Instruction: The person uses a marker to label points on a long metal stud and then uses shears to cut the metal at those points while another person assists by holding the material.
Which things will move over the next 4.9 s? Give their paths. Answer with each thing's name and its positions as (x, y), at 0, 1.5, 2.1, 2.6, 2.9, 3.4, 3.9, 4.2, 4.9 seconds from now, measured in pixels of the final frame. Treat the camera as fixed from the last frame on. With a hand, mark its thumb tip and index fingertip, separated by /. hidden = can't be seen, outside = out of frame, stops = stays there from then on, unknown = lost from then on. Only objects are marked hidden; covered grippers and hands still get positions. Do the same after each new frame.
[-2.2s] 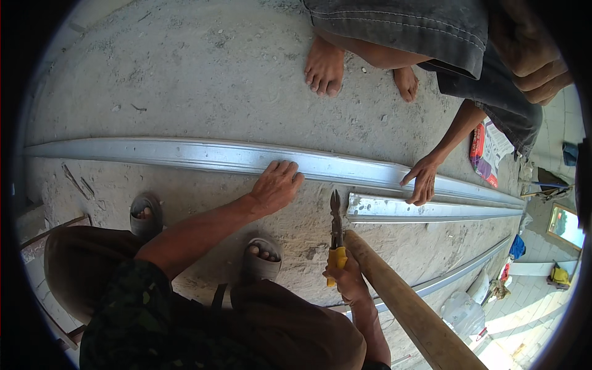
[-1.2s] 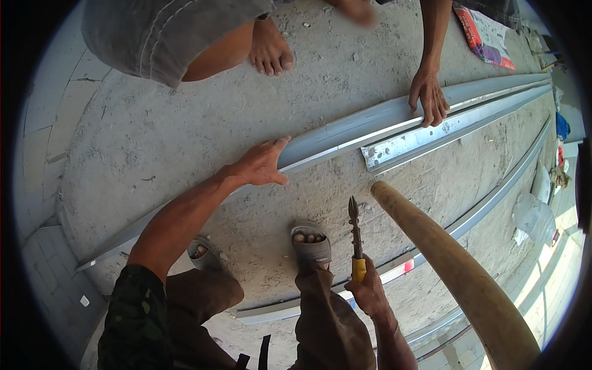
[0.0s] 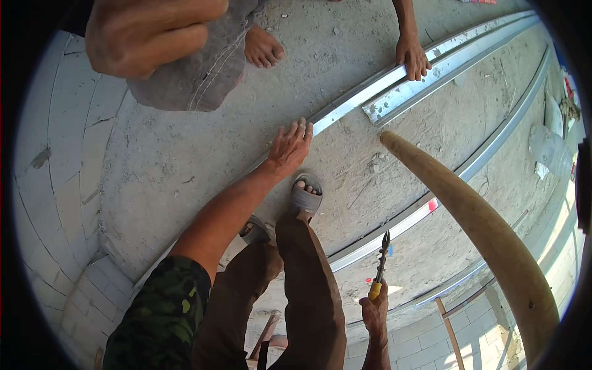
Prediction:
yellow-handled metal shears: (380, 270) (275, 272) (211, 291) (231, 229) (250, 192) (272, 155) (288, 138) (285, 162) (297, 152)
long silver metal stud: (328, 115) (334, 114) (338, 110) (346, 104) (350, 103) (368, 93) (371, 88) (370, 87) (381, 101)
left hand: (301, 144)/(309, 123) (299, 138)/(321, 134) (307, 124)/(319, 130) (317, 122)/(321, 129) (322, 119)/(327, 129) (358, 97)/(362, 107) (355, 94)/(359, 103) (355, 101)/(358, 100) (367, 113)/(368, 116)
right hand: (366, 298)/(379, 278) (244, 291)/(267, 284) (179, 290)/(197, 289) (198, 228)/(219, 228) (217, 190)/(230, 192) (242, 138)/(254, 144) (252, 120)/(266, 125) (254, 142)/(270, 154) (267, 131)/(277, 138)

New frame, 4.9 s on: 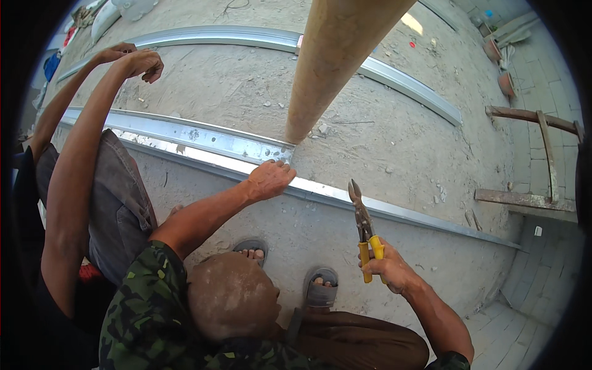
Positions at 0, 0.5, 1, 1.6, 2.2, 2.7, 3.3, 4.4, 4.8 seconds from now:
yellow-handled metal shears: (364, 229) (315, 242) (311, 234) (310, 228) (310, 229) (305, 232) (309, 234) stops
right hand: (365, 268)/(362, 250) (303, 274)/(313, 255) (294, 264)/(312, 245) (292, 258)/(312, 238) (292, 260)/(305, 245) (286, 262)/(300, 243) (295, 261)/(305, 248) (292, 262)/(299, 258) (293, 262)/(298, 261)

